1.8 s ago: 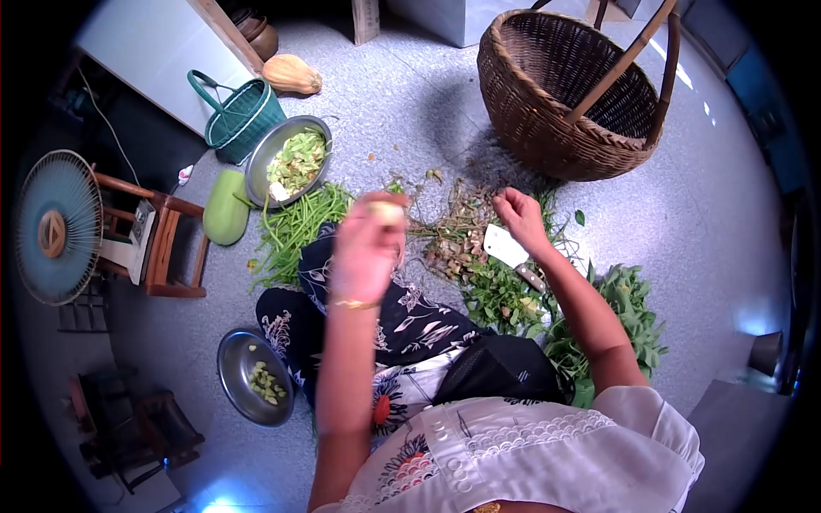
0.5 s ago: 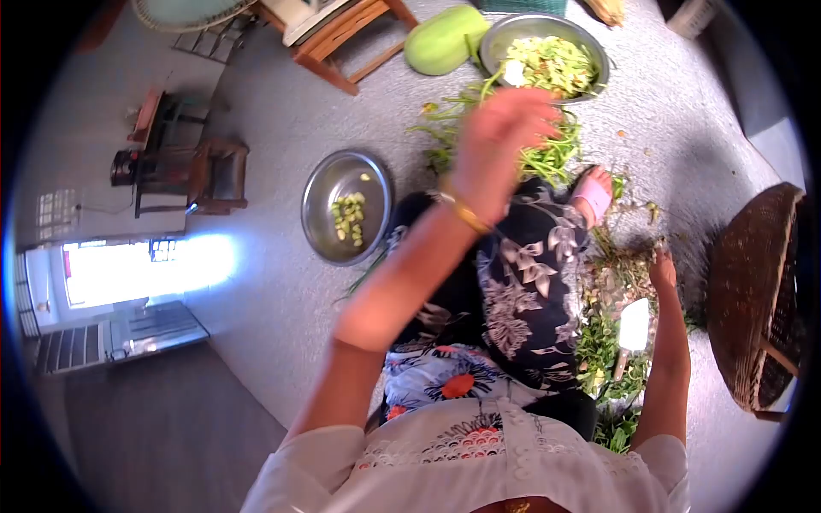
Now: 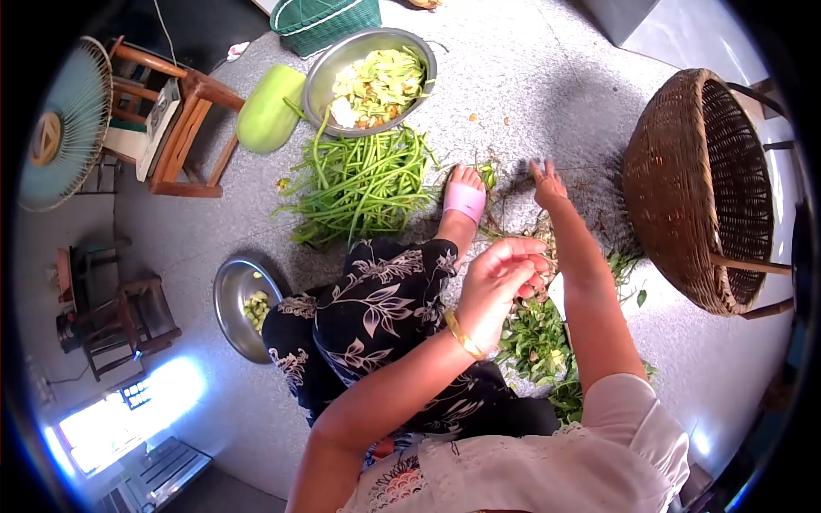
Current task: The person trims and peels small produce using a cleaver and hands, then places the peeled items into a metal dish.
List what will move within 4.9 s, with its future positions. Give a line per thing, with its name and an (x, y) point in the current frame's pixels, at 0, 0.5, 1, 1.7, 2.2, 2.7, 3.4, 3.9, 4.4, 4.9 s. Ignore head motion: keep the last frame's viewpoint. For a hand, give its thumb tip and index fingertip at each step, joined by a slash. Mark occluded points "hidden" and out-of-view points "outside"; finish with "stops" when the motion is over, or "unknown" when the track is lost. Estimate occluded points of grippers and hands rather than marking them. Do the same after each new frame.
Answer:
steel cleaver: (567, 303) (567, 303) (567, 303) (567, 303) (564, 301) (570, 315) (576, 336) (569, 344) (590, 296) (616, 307)
small greenish bulb with dry skin: hidden (549, 208) (576, 282) (575, 269) (619, 288) (586, 304) (589, 319) (597, 338) (605, 357) (599, 334)
left hand: (534, 265)/(543, 251) (553, 252)/(558, 243) (575, 278)/(571, 269) (570, 264)/(569, 277) (609, 294)/(619, 283) (579, 311)/(589, 294) (587, 319)/(589, 316) (580, 315)/(583, 313) (601, 354)/(604, 352) (595, 336)/(606, 321)
right hand: (543, 187)/(533, 164) (543, 208)/(551, 205) (570, 287)/(579, 276) (547, 326)/(551, 318) (564, 345)/(573, 340) (561, 369)/(576, 362) (592, 384)/(611, 374) (592, 392)/(612, 380) (588, 344)/(590, 335) (605, 343)/(601, 341)

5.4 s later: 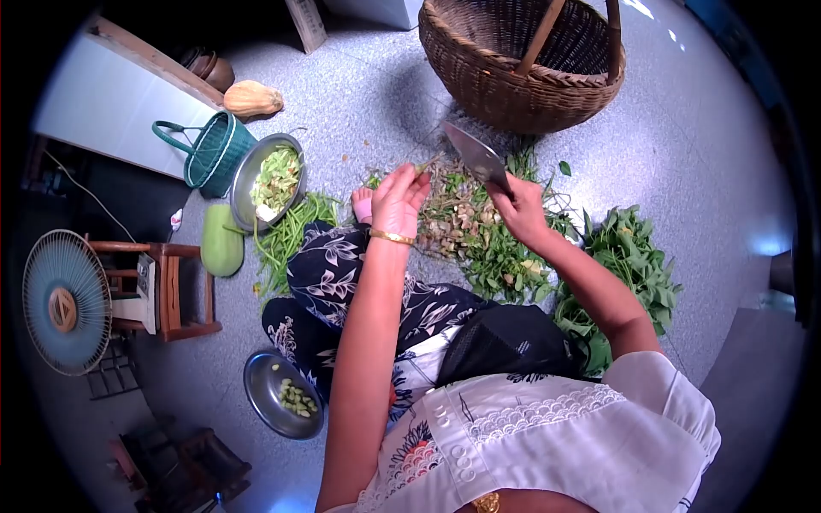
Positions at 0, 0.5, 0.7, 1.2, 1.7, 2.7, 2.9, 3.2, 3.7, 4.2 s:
steel cleaver: (480, 158) (434, 189) (431, 190) (455, 178) (461, 191) (483, 240) stops
small greenish bulb with dry skin: (418, 169) (437, 174) (437, 174) (444, 177) (435, 174) (448, 183) (444, 187) (444, 189) (437, 182) (429, 177)
left hand: (411, 172)/(411, 166) (421, 178)/(427, 171) (422, 176)/(428, 171) (431, 179)/(428, 171) (431, 177)/(431, 163) (448, 191)/(442, 176) (446, 196)/(440, 183) (445, 197)/(440, 186) (436, 189)/(431, 172) (431, 187)/(421, 168)
right hand: (493, 188)/(488, 175) (477, 209)/(460, 178) (477, 209)/(460, 177) (481, 200)/(474, 179) (518, 214)/(524, 213) (461, 183)/(453, 180) (456, 185)/(451, 183) (455, 187)/(451, 186) (455, 178)/(452, 180) (437, 177)/(438, 176)

